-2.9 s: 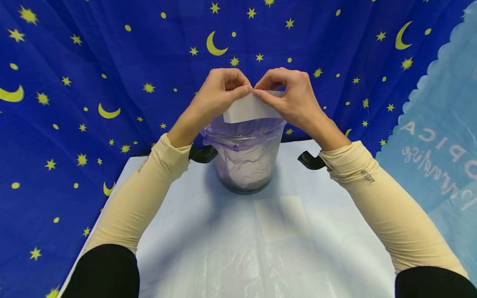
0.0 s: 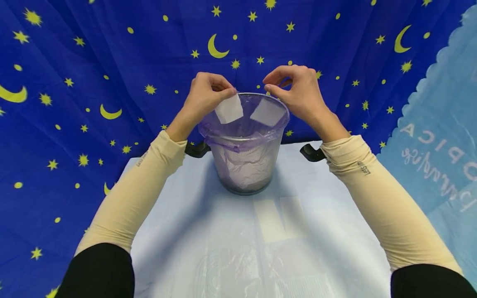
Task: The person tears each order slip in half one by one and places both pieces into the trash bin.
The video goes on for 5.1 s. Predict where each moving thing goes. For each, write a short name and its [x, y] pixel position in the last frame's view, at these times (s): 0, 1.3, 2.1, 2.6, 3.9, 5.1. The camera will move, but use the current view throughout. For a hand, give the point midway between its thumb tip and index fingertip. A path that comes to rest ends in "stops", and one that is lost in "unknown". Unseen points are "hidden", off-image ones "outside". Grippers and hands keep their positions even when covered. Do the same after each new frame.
left hand: [233, 91] [206, 99] [189, 112] [188, 127] [196, 152] [199, 165]
right hand: [263, 82] [296, 91] [306, 109] [305, 120] [297, 148] [294, 164]

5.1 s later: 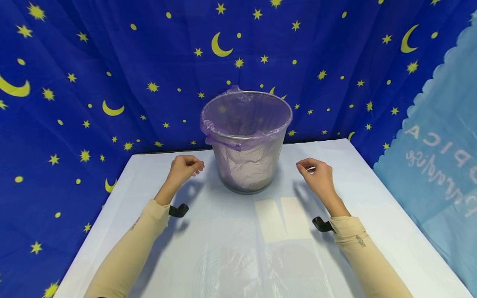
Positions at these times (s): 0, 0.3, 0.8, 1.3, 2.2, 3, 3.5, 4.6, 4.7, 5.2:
left hand: [201, 164] [202, 167] [201, 173] [202, 178] [207, 185] [220, 192] [227, 196] [235, 203] [236, 203] [240, 206]
right hand: [297, 164] [298, 166] [293, 176] [290, 181] [290, 187] [283, 192] [274, 200] [272, 210] stops

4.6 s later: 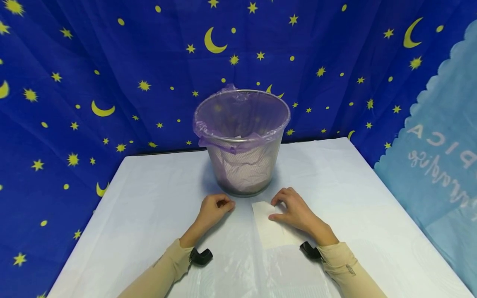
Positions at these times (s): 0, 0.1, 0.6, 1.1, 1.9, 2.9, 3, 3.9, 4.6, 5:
white paper order slip: [267, 224] [267, 224] [266, 224] [261, 221] [261, 212] [254, 209] [255, 209] [256, 222] [253, 230] [252, 229]
left hand: [232, 206] [232, 206] [236, 209] [242, 213] [250, 219] [242, 208] [241, 208] [246, 213] [249, 217] [249, 217]
right hand: [269, 213] [270, 214] [270, 215] [266, 213] [266, 205] [261, 208] [260, 210] [257, 213] [253, 219] [252, 220]

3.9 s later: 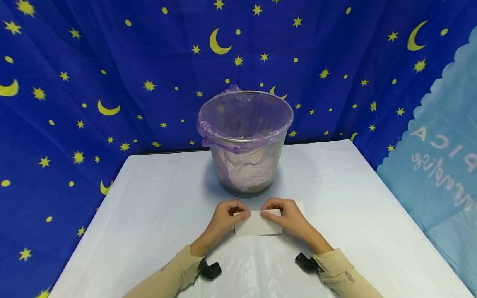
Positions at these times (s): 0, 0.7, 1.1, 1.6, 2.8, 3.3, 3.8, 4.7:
white paper order slip: [258, 223] [255, 230] [254, 229] [252, 226] [251, 209] [254, 201] [253, 192] [252, 180]
left hand: [248, 213] [252, 217] [252, 217] [251, 215] [250, 197] [251, 189] [250, 180] [249, 166]
right hand: [259, 214] [255, 220] [254, 220] [251, 217] [251, 200] [254, 192] [253, 183] [252, 169]

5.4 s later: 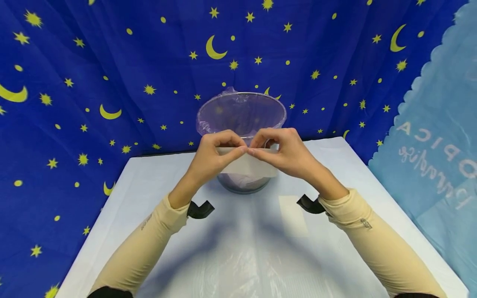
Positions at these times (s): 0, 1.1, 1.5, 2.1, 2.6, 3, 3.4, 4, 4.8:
white paper order slip: [248, 163] [247, 140] [246, 132] [248, 118] [248, 111] [248, 108] [247, 105] [247, 101] [250, 100]
left hand: [245, 149] [243, 124] [243, 115] [245, 101] [244, 95] [244, 92] [243, 89] [244, 84] [247, 84]
right hand: [248, 151] [247, 126] [247, 118] [250, 103] [249, 96] [249, 93] [248, 90] [247, 85] [253, 84]

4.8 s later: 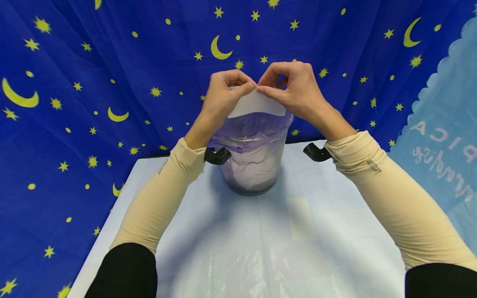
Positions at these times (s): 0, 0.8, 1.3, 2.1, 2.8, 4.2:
white paper order slip: [256, 102] [252, 103] [263, 91] [273, 81] [274, 88] hidden
left hand: [253, 86] [251, 89] [248, 90] [238, 83] [229, 82] [191, 108]
right hand: [258, 85] [257, 87] [261, 74] [264, 58] [270, 67] [314, 97]

